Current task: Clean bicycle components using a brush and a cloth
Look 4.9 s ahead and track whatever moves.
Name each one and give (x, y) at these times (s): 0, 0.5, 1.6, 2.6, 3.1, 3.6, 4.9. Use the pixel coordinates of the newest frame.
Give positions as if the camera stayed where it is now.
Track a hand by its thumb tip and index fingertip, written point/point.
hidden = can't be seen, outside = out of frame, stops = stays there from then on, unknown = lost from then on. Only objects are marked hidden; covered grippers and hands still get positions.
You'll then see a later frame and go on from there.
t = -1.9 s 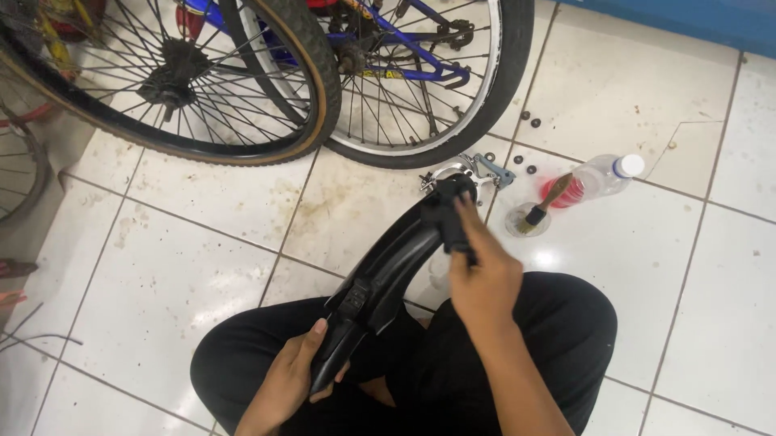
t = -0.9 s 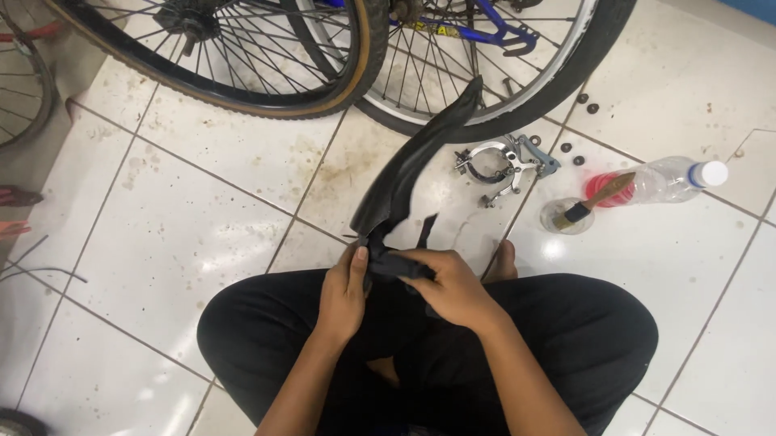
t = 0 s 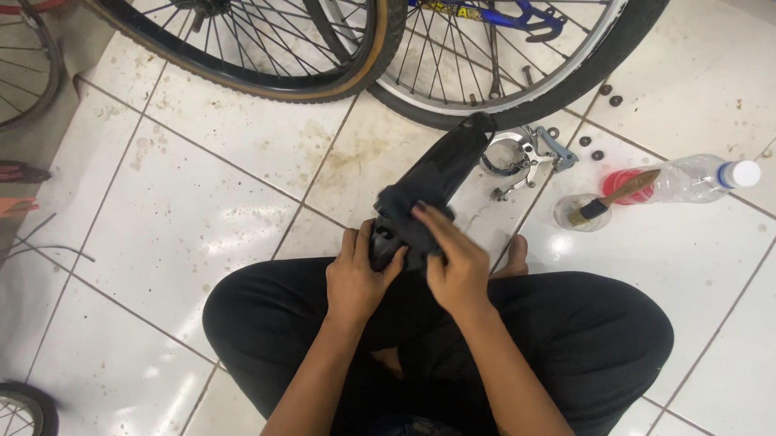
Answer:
black plastic bicycle mudguard: (430, 178) (432, 180) (446, 198) (427, 186) (418, 200) (406, 216) (411, 232)
dark cleaning cloth: (412, 212) (406, 214) (471, 218) (471, 218) (450, 209) (478, 220) (483, 152)
left hand: (403, 248)/(372, 222) (403, 250)/(372, 222) (422, 262)/(384, 243) (408, 256)/(378, 237) (401, 263)/(362, 237) (376, 289)/(336, 263) (378, 290)/(341, 273)
right hand: (435, 234)/(414, 207) (434, 228)/(410, 190) (522, 230)/(533, 218) (468, 238)/(485, 209) (446, 228)/(448, 210) (486, 226)/(497, 199) (479, 175)/(468, 175)

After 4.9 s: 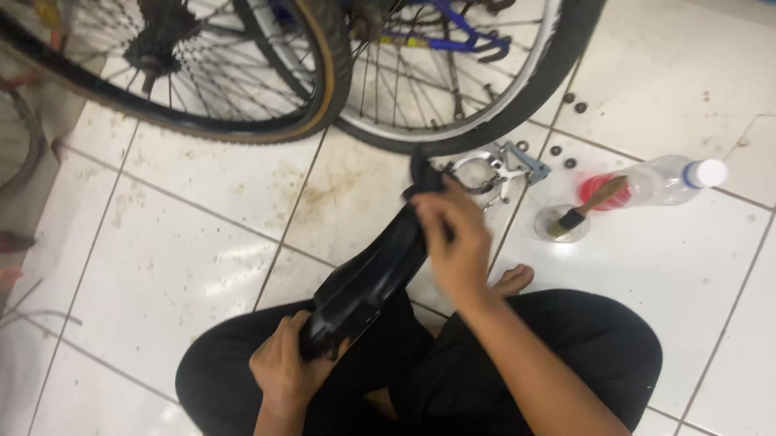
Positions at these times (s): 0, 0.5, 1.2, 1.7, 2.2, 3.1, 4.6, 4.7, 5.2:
black plastic bicycle mudguard: (376, 266) (369, 260) (358, 219) (341, 228) (305, 263) (301, 274) (347, 242) (346, 237) (368, 231)
dark cleaning cloth: (426, 184) (434, 175) (297, 284) (274, 308) (209, 351) outside (308, 322) (306, 328) (337, 303)
left hand: (346, 332)/(307, 318) (339, 332)/(304, 307) (333, 309)/(309, 306) (335, 320)/(310, 304) (317, 349)/(279, 321) (307, 367)/(286, 346) (338, 331)/(318, 297) (333, 319)/(318, 294) (338, 308)/(328, 279)
right hand: (428, 206)/(418, 206) (429, 196)/(426, 183) (321, 316)/(312, 307) (309, 326)/(287, 307) (265, 374)/(231, 357) outside (349, 332)/(319, 343) (332, 344)/(305, 358) (356, 320)/(339, 289)

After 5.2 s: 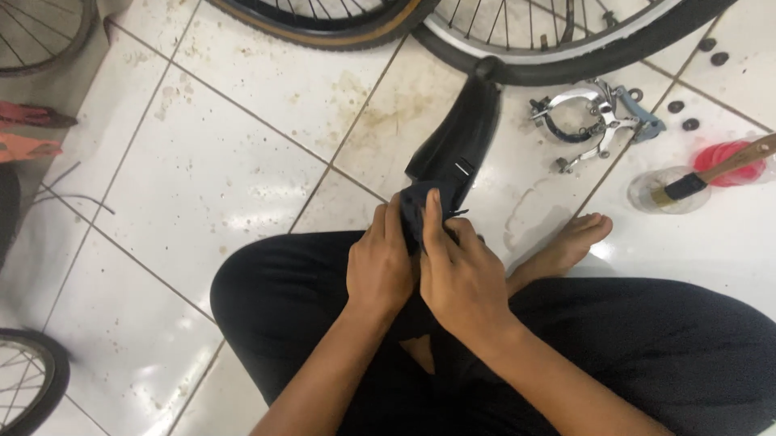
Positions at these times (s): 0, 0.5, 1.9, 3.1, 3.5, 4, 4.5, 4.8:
black plastic bicycle mudguard: (456, 145) (463, 129) (489, 197) (483, 148) (484, 154) (429, 139) (426, 146) (467, 158)
dark cleaning cloth: (427, 206) (430, 209) (532, 162) (474, 202) (468, 222) (436, 261) (432, 261) (449, 231)
left hand: (401, 231)/(397, 195) (421, 245)/(402, 214) (423, 312)/(435, 299) (424, 291)/(439, 275) (441, 254)/(442, 272) (405, 234)/(435, 272) (398, 228)/(442, 262) (420, 243)/(450, 285)
right hand: (435, 239)/(431, 191) (477, 244)/(461, 207) (551, 204)/(536, 163) (505, 202)/(487, 178) (474, 228)/(462, 216) (422, 282)/(408, 260) (428, 285)/(405, 265) (452, 238)/(445, 215)

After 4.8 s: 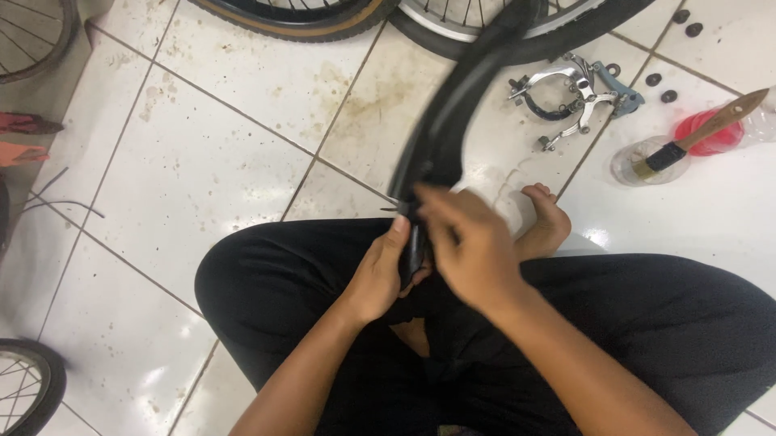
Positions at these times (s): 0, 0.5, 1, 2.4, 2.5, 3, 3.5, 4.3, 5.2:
black plastic bicycle mudguard: (440, 133) (387, 122) (326, 132) (293, 109) (294, 109) (289, 129) (284, 138) (295, 114) (449, 152)
dark cleaning cloth: (424, 203) (411, 265) (433, 257) (397, 209) (394, 224) (378, 221) (392, 212) (395, 225) (483, 220)
left hand: (398, 220)/(432, 262) (372, 209)/(423, 225) (355, 215)/(387, 176) (307, 179)/(385, 159) (310, 177)/(383, 159) (306, 183)/(405, 156) (297, 191)/(374, 163) (309, 194)/(401, 154) (447, 280)/(445, 246)
right hand: (428, 211)/(419, 188) (399, 287)/(382, 254) (421, 233)/(407, 212) (400, 240)/(391, 216) (397, 254)/(381, 233) (384, 244)/(351, 229) (393, 234)/(372, 218) (405, 228)/(380, 227) (495, 228)/(486, 226)

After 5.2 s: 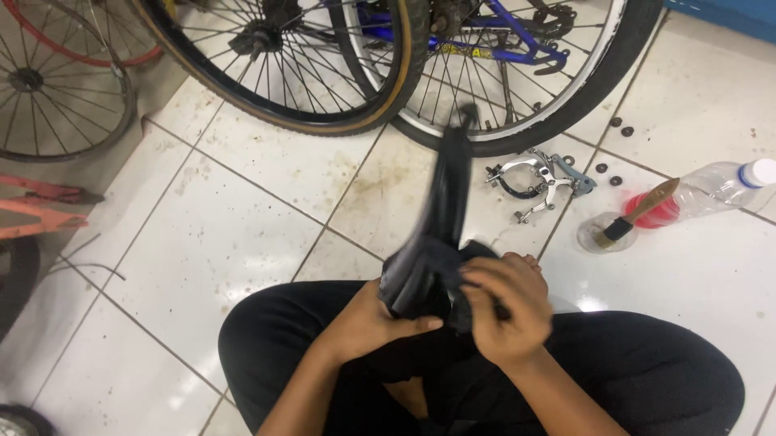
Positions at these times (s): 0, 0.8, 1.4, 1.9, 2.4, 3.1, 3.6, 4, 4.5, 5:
black plastic bicycle mudguard: (436, 224) (439, 216) (433, 240) (416, 233) (419, 227) (443, 237) (469, 237) (477, 214) (483, 205) (481, 181)
dark cleaning cloth: (461, 272) (400, 263) (430, 241) (454, 221) (459, 211) (487, 211) (437, 232) (425, 234) (432, 229) (425, 235)
left hand: (438, 324)/(436, 297) (377, 256)/(370, 214) (367, 247)/(382, 214) (351, 240)/(368, 205) (352, 234)/(372, 202) (369, 245)/(379, 220) (401, 268)/(399, 230) (419, 285)/(400, 250) (425, 278)/(405, 248) (416, 264)/(394, 232)
right hand: (470, 278)/(464, 277) (405, 288)/(390, 285) (430, 261)/(419, 246) (465, 244)/(451, 223) (481, 228)/(463, 210) (501, 230)/(497, 209) (464, 236)/(450, 226) (426, 252)/(411, 240) (431, 246)/(416, 227) (414, 266)/(406, 243)

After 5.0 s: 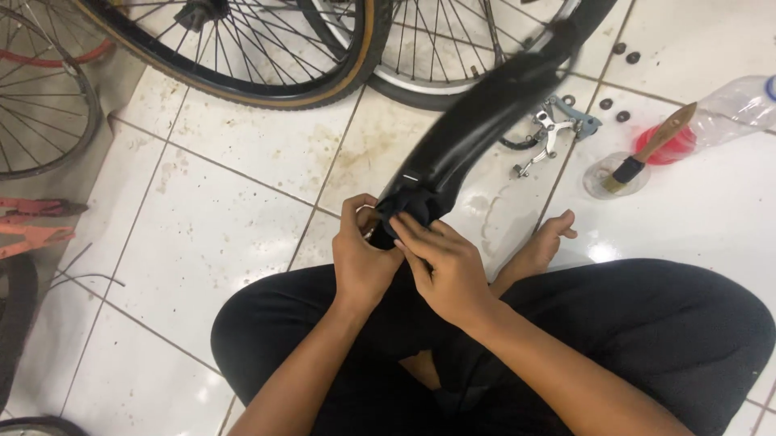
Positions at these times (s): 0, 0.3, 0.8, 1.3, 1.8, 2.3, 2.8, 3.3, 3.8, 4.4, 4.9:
black plastic bicycle mudguard: (467, 136) (439, 116) (413, 134) (445, 154) (452, 194) (447, 200) (442, 198) (460, 205) (436, 192) (443, 180) (436, 185)
dark cleaning cloth: (410, 206) (407, 210) (404, 216) (498, 210) (471, 163) (480, 161) (486, 147) (463, 182) (436, 171) (451, 172) (442, 183)
left hand: (406, 238)/(378, 206) (419, 239)/(396, 207) (404, 248)/(383, 205) (407, 238)/(406, 216) (418, 263)/(420, 240) (411, 269)/(414, 248) (406, 270)/(407, 249) (413, 265)/(422, 257) (390, 265)/(388, 240) (405, 259)/(399, 221) (417, 287)/(399, 287)
right hand: (402, 241)/(389, 217) (401, 238)/(389, 215) (409, 237)/(394, 218) (503, 200)/(488, 204) (481, 166)/(469, 154) (476, 165)/(467, 152) (481, 166)/(468, 148) (423, 218)/(424, 203) (442, 214)/(431, 166) (450, 209)/(422, 170) (448, 220)/(409, 201)

